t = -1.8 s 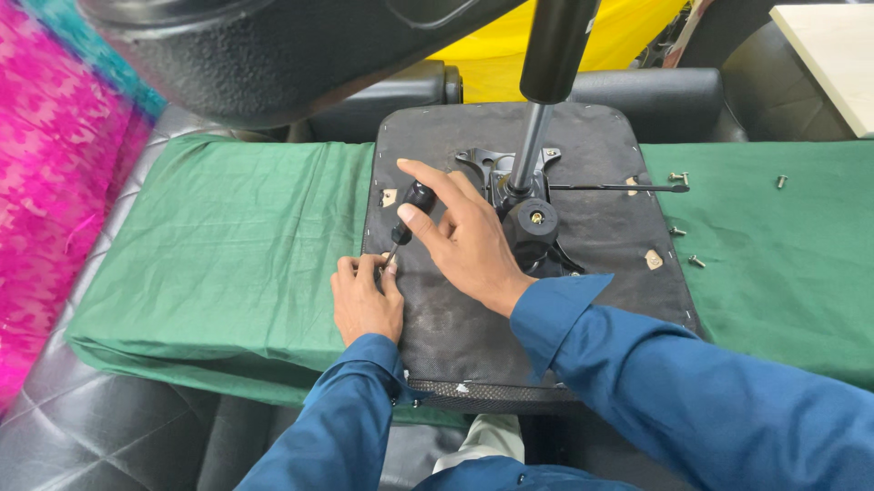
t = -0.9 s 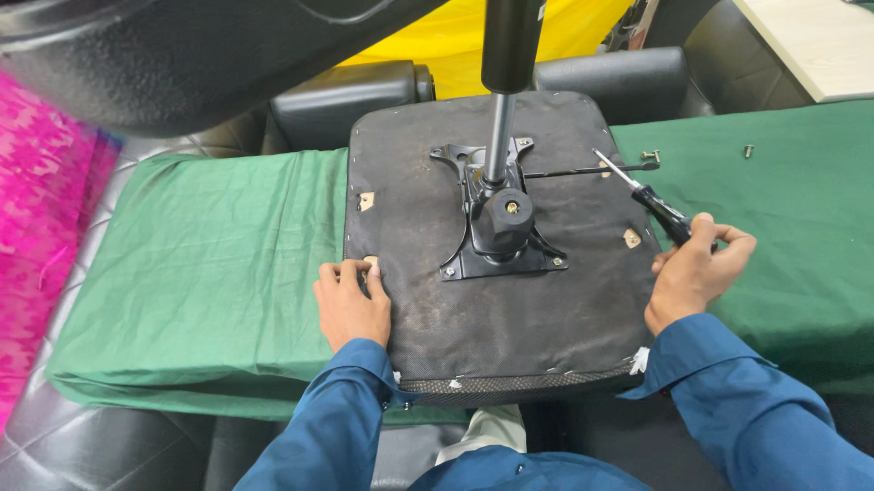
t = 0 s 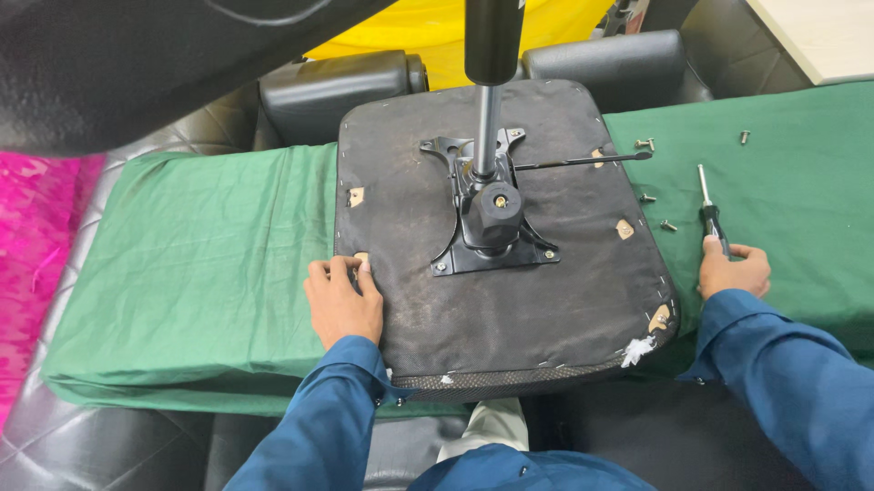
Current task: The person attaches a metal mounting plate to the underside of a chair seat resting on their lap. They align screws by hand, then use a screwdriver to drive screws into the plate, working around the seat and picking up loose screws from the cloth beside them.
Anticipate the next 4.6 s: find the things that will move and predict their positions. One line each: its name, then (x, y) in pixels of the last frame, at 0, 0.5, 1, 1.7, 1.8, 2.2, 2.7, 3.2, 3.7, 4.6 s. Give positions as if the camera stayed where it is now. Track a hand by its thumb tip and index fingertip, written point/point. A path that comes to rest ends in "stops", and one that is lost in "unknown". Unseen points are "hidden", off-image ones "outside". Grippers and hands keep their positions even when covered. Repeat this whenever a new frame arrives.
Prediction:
black-handled screwdriver: (712, 218) (703, 210) (703, 210) (703, 210) (703, 210) (703, 210) (703, 210) (703, 210) (722, 205) (543, 29)
small silver screw: (668, 225) (668, 225) (665, 210) (658, 181) (645, 178) (559, 190) (543, 194) (480, 191) (359, 205) (347, 195)
left hand: (365, 266)/(358, 267) (363, 266)/(355, 268) (363, 266)/(355, 269) (368, 265)/(357, 264) (368, 258)/(353, 253) (482, 191)/(470, 180) (542, 198)/(539, 186) (480, 201)/(470, 189) (364, 210)/(355, 201) (351, 196)/(345, 192)
right hand: (710, 237)/(729, 249) (687, 244)/(733, 242) (659, 233)/(658, 215) (657, 186)/(661, 173) (640, 183)/(650, 171) (569, 200)/(587, 178) (552, 203)/(550, 182) (686, 205)/(714, 190) (726, 227)/(733, 230) (569, 100)/(569, 90)

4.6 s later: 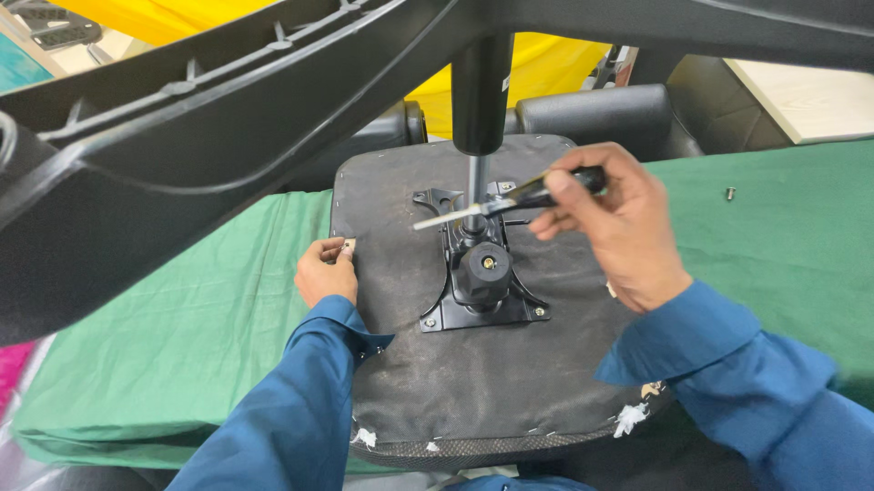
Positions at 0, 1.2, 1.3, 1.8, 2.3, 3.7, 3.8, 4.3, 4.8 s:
black-handled screwdriver: (516, 199) (361, 173) (354, 177) (346, 180) (338, 192) (332, 187) (329, 188) stops
small silver screw: (343, 248) (346, 232) (346, 234) (344, 235) (344, 236) (341, 237) (340, 238) stops
left hand: (347, 249)/(341, 244) (349, 236)/(340, 228) (349, 236)/(340, 229) (348, 237)/(342, 228) (346, 238)/(338, 231) (345, 245)/(327, 224) (345, 247)/(327, 223) (354, 257)/(327, 220) (359, 262)/(329, 222)
right hand: (558, 181)/(559, 169) (358, 167)/(353, 135) (356, 173)/(354, 150) (349, 169)/(345, 156) (332, 173)/(336, 173) (329, 164)/(333, 162) (327, 167)/(320, 159) (312, 169)/(310, 168) (323, 161)/(322, 159)

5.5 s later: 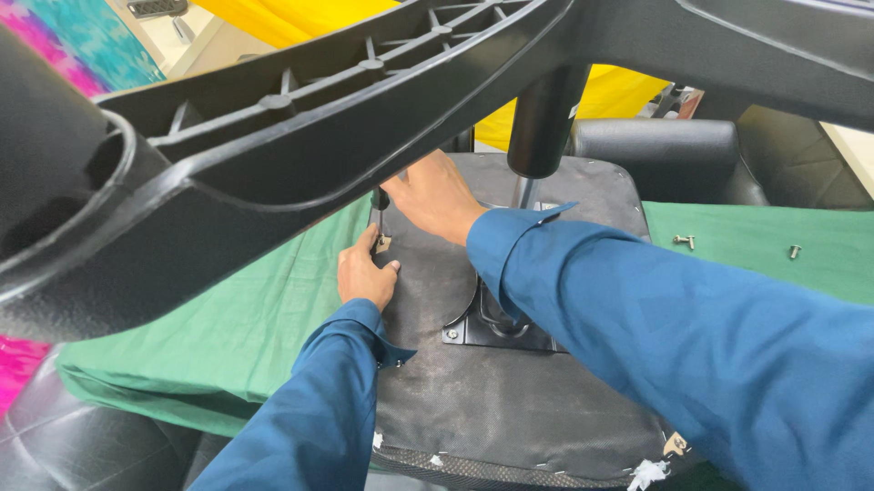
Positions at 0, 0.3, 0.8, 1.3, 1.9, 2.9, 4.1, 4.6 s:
left hand: (396, 267)/(373, 225) (396, 267)/(373, 227) (396, 268)/(372, 227) (396, 271)/(372, 228) (398, 273)/(372, 230) (408, 291)/(369, 235) stops
right hand: (376, 166)/(374, 153) (380, 171)/(383, 170) (376, 167)/(378, 156) (375, 170)/(380, 168) (378, 185)/(379, 168) (377, 184)/(363, 154) (370, 175)/(372, 173) (358, 184)/(357, 167)

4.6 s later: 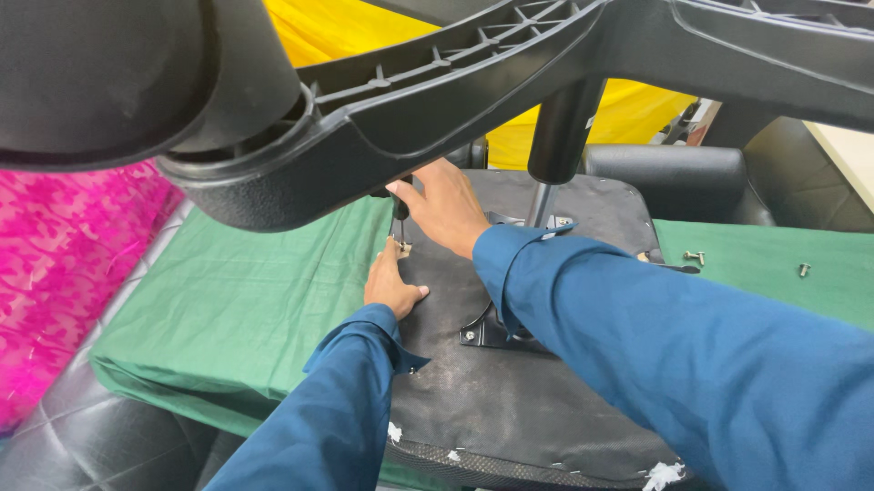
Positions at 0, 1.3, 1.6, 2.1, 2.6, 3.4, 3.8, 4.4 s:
right hand: (391, 183)/(390, 167) (389, 180)/(382, 153) (383, 182)/(373, 159) (379, 177)/(373, 154) (388, 182)/(373, 150) (373, 191)/(365, 165) (376, 191)/(368, 164) (398, 189)/(385, 155)

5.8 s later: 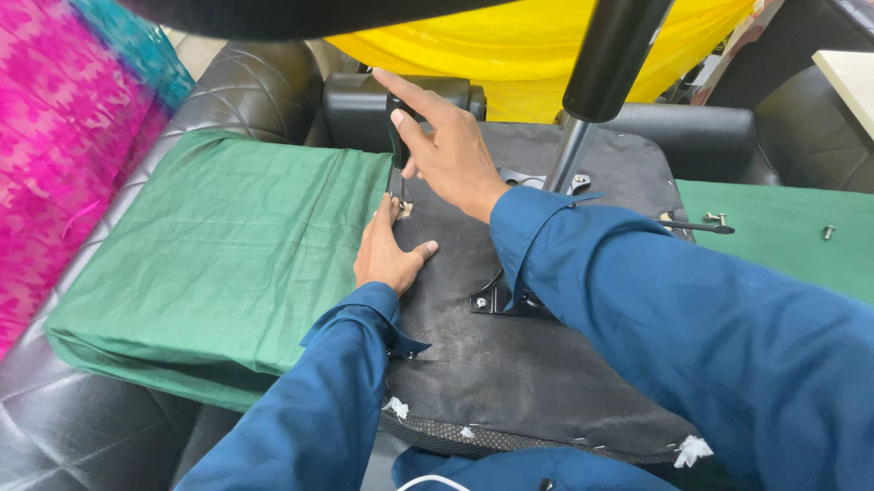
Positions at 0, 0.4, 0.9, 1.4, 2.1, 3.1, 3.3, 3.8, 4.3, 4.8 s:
black-handled screwdriver: (400, 149) (399, 151) (413, 147) (409, 150) (420, 150) (411, 159) (414, 156) (407, 158) stops
right hand: (396, 120)/(380, 75) (394, 125)/(376, 81) (401, 114)/(394, 74) (403, 119)/(394, 72) (415, 112)/(417, 90) (405, 125)/(409, 116) (410, 127)/(408, 107) (394, 130)/(403, 114) (411, 134)/(409, 127) (421, 126)/(423, 119)

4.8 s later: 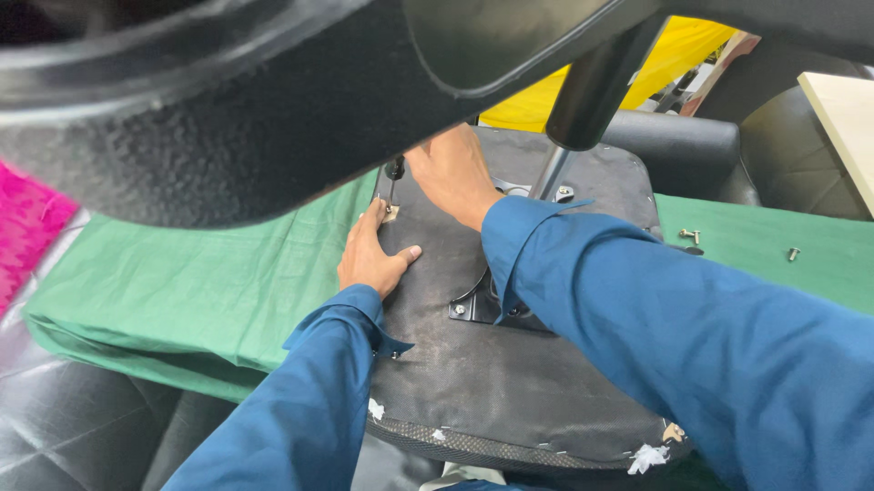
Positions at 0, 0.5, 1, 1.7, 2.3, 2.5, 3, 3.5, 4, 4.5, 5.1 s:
right hand: (404, 133)/(407, 125) (391, 119)/(400, 108) (378, 135)/(377, 120) (402, 130)/(393, 112) (387, 122)/(383, 97) (399, 120)/(390, 95) (393, 140)/(385, 133) (404, 144)/(398, 132) (397, 136)/(397, 113) (406, 136)/(403, 117) (403, 129)/(399, 125)

